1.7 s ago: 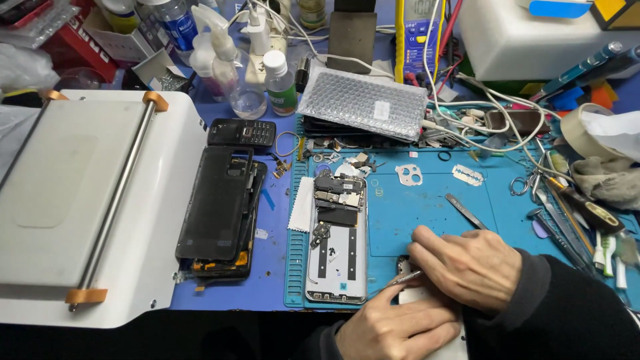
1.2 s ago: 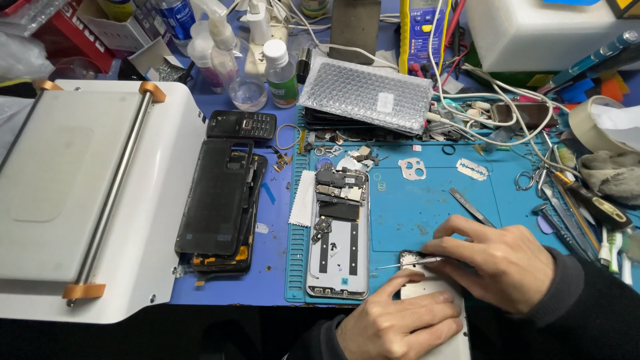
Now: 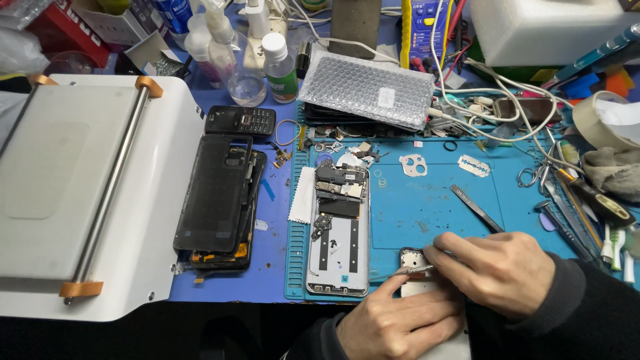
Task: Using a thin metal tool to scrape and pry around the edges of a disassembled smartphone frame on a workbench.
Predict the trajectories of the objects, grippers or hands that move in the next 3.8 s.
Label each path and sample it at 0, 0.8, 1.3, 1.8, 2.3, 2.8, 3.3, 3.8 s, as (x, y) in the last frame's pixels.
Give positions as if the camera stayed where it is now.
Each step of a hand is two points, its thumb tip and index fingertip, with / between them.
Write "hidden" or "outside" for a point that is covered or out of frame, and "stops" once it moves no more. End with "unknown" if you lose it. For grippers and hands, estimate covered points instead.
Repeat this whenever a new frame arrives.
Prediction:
thin metal pry tool: (420, 270) (416, 280) (425, 265) (497, 244) (494, 258) (499, 299) (495, 303) (499, 305)
white phone frame with black rim: (434, 310) (435, 313) (431, 322) (423, 340) stops
left hand: (438, 328)/(451, 318) (435, 337)/(444, 328) (438, 331)/(449, 322) (434, 339)/(440, 334) (436, 342)/(440, 334) (436, 344)/(440, 333) stops
right hand: (456, 274)/(434, 250) (448, 281)/(439, 264) (446, 273)/(451, 253) (495, 264)/(495, 256) (481, 255)/(477, 259) (459, 287)/(471, 294) (454, 291)/(464, 294) (458, 291)/(480, 291)

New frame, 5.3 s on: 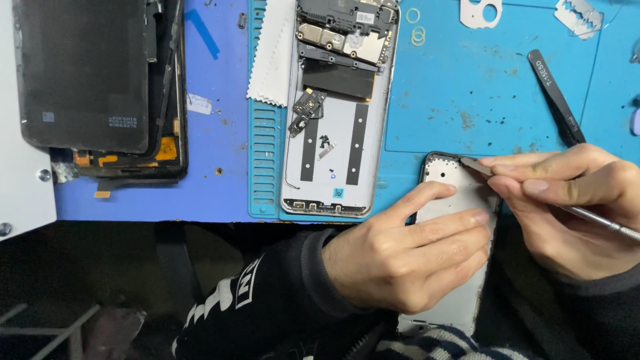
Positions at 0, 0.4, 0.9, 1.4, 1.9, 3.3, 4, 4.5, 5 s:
thin metal pry tool: (568, 208) (565, 208) (567, 208) (561, 209) (565, 209) (599, 198) (487, 167) (462, 196) (592, 157)
right hand: (504, 172)/(526, 191) (495, 175)/(541, 185) (498, 176)/(544, 186) (493, 174)/(538, 185) (500, 176)/(544, 189) (561, 178)/(574, 187) (462, 162)/(468, 151) (461, 158)/(478, 151) (581, 129)/(588, 152)

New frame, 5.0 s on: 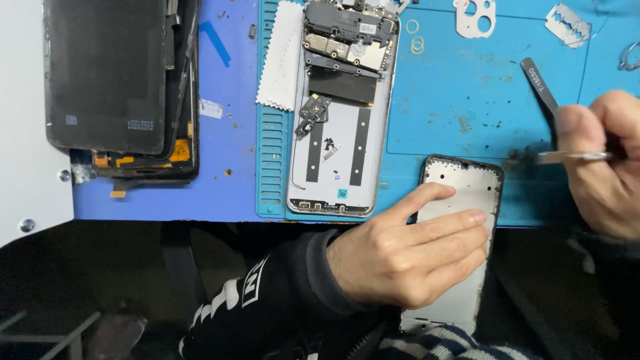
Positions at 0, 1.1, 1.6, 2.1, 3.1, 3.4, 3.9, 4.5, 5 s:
thin metal pry tool: (585, 157) (446, 206) (499, 178) (566, 110) (567, 197) (557, 207) (550, 217) (556, 205) (555, 202)
right hand: (574, 131)/(581, 152) (485, 180)/(480, 157) (497, 178)/(510, 151) (568, 138)/(581, 100) (506, 178)/(536, 175) (493, 182)/(527, 180) (487, 185)/(517, 185) (495, 186)/(516, 187) (486, 179)/(521, 179)

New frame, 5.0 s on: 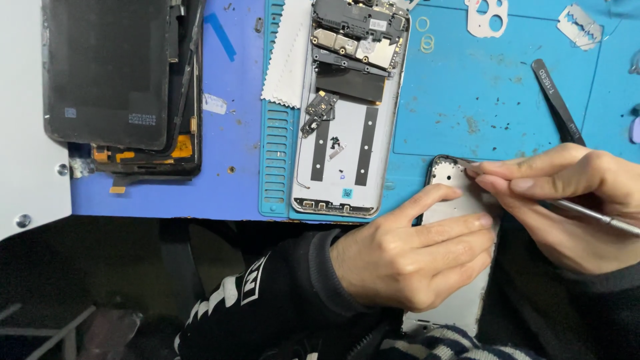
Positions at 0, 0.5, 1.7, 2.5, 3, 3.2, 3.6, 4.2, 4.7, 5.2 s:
thin metal pry tool: (566, 204) (558, 206) (606, 191) (462, 180) (449, 189) (451, 184) (463, 179) (618, 146) (543, 137) (632, 140)
white phone frame with black rim: (455, 247) (454, 247) (458, 251) (480, 228) (482, 229) (484, 229) (488, 240) (478, 254) (465, 250) (463, 244)
left hand: (470, 258)/(479, 248) (470, 259)/(479, 248) (471, 258)/(481, 250) (476, 261)/(491, 254) (473, 262)/(498, 256) (476, 260)/(499, 254) (484, 268)/(503, 263) (490, 259)/(508, 255) (483, 250)/(495, 244) (472, 241)/(490, 240)
right hand: (494, 179)/(531, 180) (483, 178)/(517, 189) (548, 188)/(569, 184) (479, 161)/(470, 146) (487, 175)/(483, 139) (486, 172)/(482, 136) (495, 174)/(483, 143) (583, 148)/(595, 138) (519, 137)/(548, 103) (598, 133)/(568, 144)

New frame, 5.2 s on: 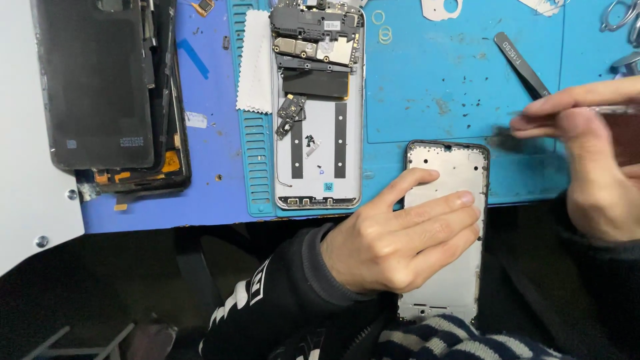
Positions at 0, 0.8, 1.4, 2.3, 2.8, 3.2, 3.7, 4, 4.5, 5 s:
thin metal pry tool: (605, 111) (541, 189) (528, 204) (522, 224) (526, 221) (518, 225) (528, 218) (522, 223) (528, 237) (520, 239)
white phone frame with black rim: (443, 233) (436, 228) (434, 231) stops
left hand: (451, 229)/(468, 226) (453, 238)/(458, 226) (449, 242)/(459, 229) (448, 242)/(457, 229) (449, 243)/(458, 230) (447, 242)/(456, 231) (448, 242)/(456, 232) (448, 242)/(456, 229) (448, 243)/(457, 230) (446, 245)/(454, 233)
right hand: (570, 109)/(543, 123) (479, 163)/(488, 163) (471, 173)/(487, 170) (479, 192)/(480, 180) (469, 188)/(474, 181) (463, 199)/(461, 184) (468, 182)/(481, 177) (464, 186)/(474, 180) (485, 206)/(479, 188) (465, 196)/(467, 185)

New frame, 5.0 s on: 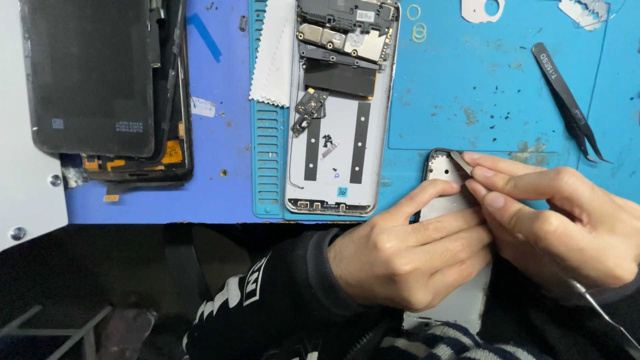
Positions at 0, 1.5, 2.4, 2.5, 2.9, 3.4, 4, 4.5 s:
thin metal pry tool: (548, 256) (547, 201) (555, 221) (564, 213) (549, 204) (555, 192) (555, 192) hidden
right hand: (490, 205)/(497, 194) (483, 179)/(493, 178) (483, 190)/(495, 187) (488, 190)/(500, 187) (486, 175)/(503, 179) (492, 167)/(509, 171) (489, 164)/(508, 177) (549, 160)/(557, 153)

